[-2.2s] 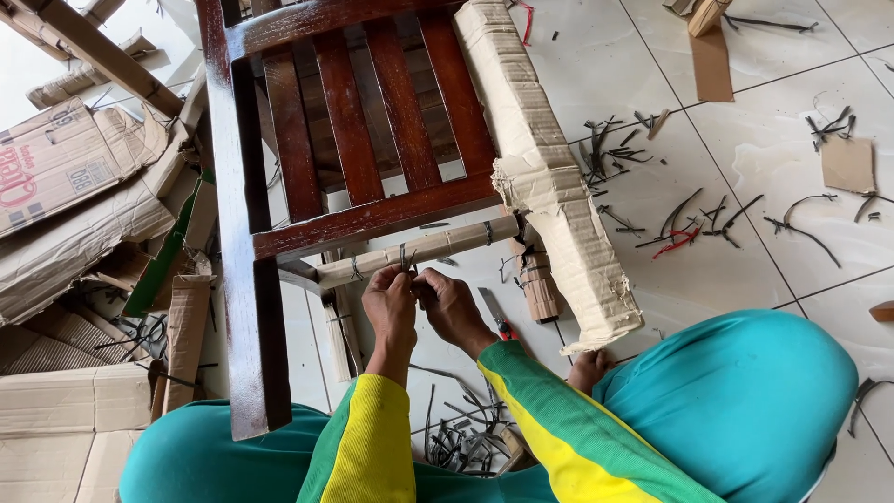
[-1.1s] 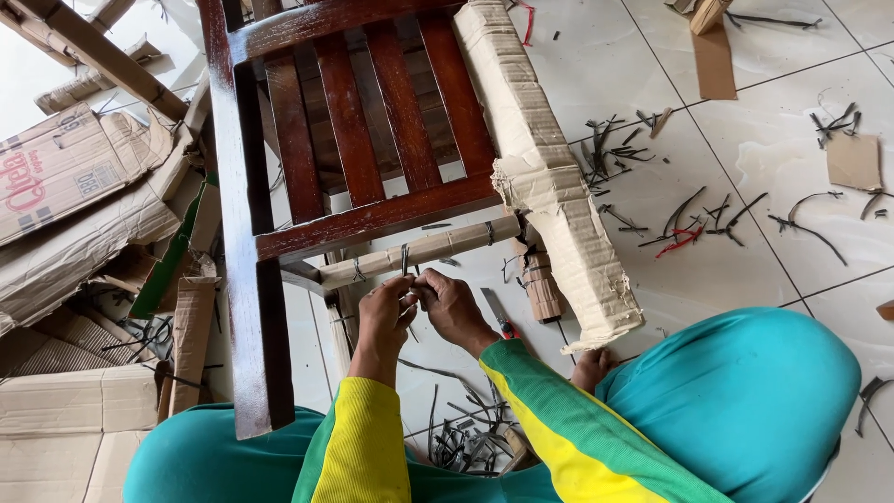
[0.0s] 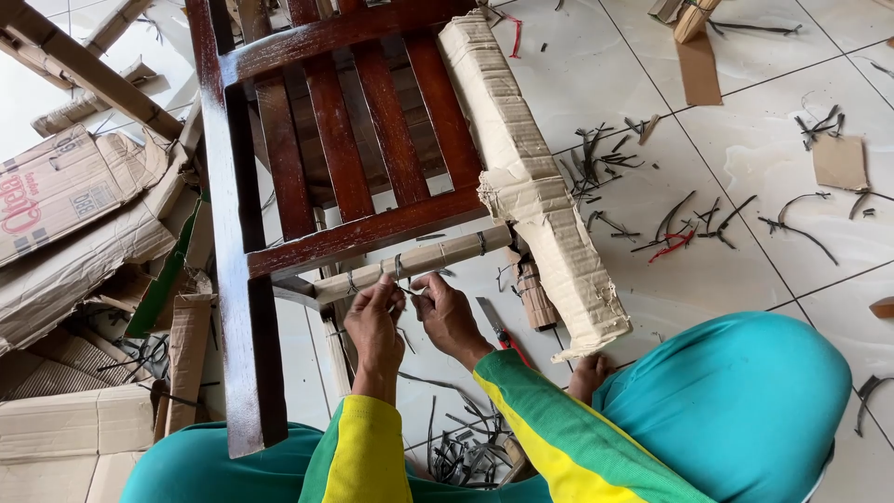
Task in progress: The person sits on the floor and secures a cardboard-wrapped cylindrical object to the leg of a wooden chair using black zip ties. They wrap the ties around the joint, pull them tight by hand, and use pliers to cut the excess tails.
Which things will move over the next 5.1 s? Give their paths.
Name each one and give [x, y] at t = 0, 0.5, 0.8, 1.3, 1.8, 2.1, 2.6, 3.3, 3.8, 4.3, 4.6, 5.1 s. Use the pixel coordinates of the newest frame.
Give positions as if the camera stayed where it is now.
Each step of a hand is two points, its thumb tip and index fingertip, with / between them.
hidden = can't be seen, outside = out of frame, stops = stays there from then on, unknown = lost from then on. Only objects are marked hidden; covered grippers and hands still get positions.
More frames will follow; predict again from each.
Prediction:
black tie strip: [402, 278] [412, 278] [416, 281] [403, 283] [404, 279] [405, 280] [404, 280] [398, 260] [392, 260] [402, 274] [401, 283] [405, 276]
left hand: [388, 272]/[389, 286] [393, 257]/[394, 257] [402, 261]/[401, 263] [378, 239]/[381, 250] [375, 228]/[378, 239] [379, 249]/[382, 262] [372, 276]/[379, 285] [375, 248]/[385, 253] [382, 258]/[391, 272] [374, 253]/[386, 266] [395, 273]/[399, 287] [410, 283]/[410, 290]
right hand: [417, 297]/[413, 293] [435, 306]/[425, 306] [435, 310]/[424, 305] [432, 309]/[415, 302] [437, 310]/[420, 308] [439, 319]/[426, 312] [431, 316]/[418, 312] [419, 253]/[406, 261] [402, 238]/[388, 243] [409, 304]/[402, 308] [412, 324]/[410, 330] [418, 272]/[408, 284]

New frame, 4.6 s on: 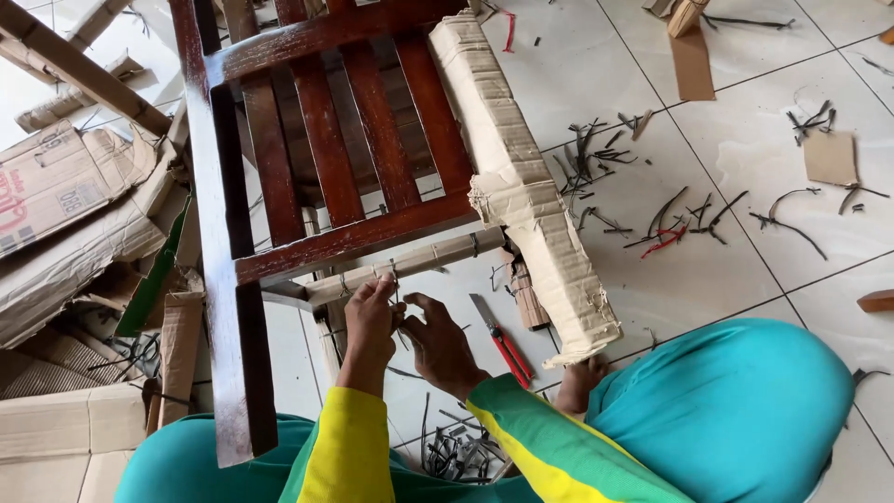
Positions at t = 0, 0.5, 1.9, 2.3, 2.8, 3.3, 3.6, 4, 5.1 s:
red-handled knife: [499, 337] [499, 337] [499, 337] [499, 337] [499, 337] hidden hidden hidden [445, 312]
left hand: [389, 273]/[393, 287] [404, 283]/[404, 290] [395, 285]/[396, 286] [385, 285]/[379, 280] [395, 292]/[375, 275] [393, 297]/[401, 302] [395, 296]/[401, 300] [378, 280]/[395, 285] [383, 291]/[404, 299]
right hand: [407, 325]/[404, 331] [412, 273]/[402, 284] [416, 300]/[388, 281] [416, 299]/[391, 282] [401, 279]/[403, 283] [403, 252]/[406, 262] [401, 250]/[405, 264] [409, 287]/[412, 297] [447, 329]/[448, 323]

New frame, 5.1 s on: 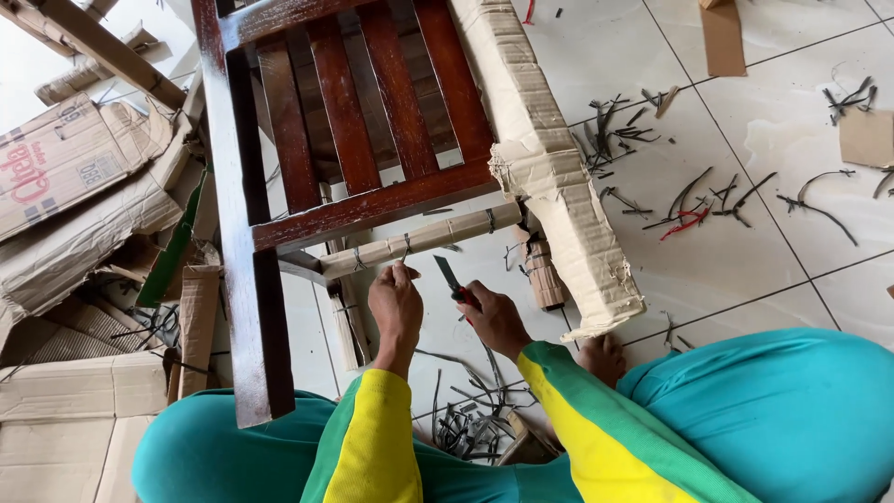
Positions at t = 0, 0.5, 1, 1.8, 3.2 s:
red-handled knife: [458, 289] [428, 274] [459, 329] [500, 353] [490, 354]
left hand: [396, 266]/[418, 275] [400, 267]/[423, 277] [416, 273]/[431, 266] [363, 292]/[363, 289] [414, 296]/[412, 291]
right hand: [460, 306]/[461, 301] [433, 287]/[431, 284] [466, 343]/[466, 333] [449, 372]/[433, 365] [496, 377]/[506, 368]

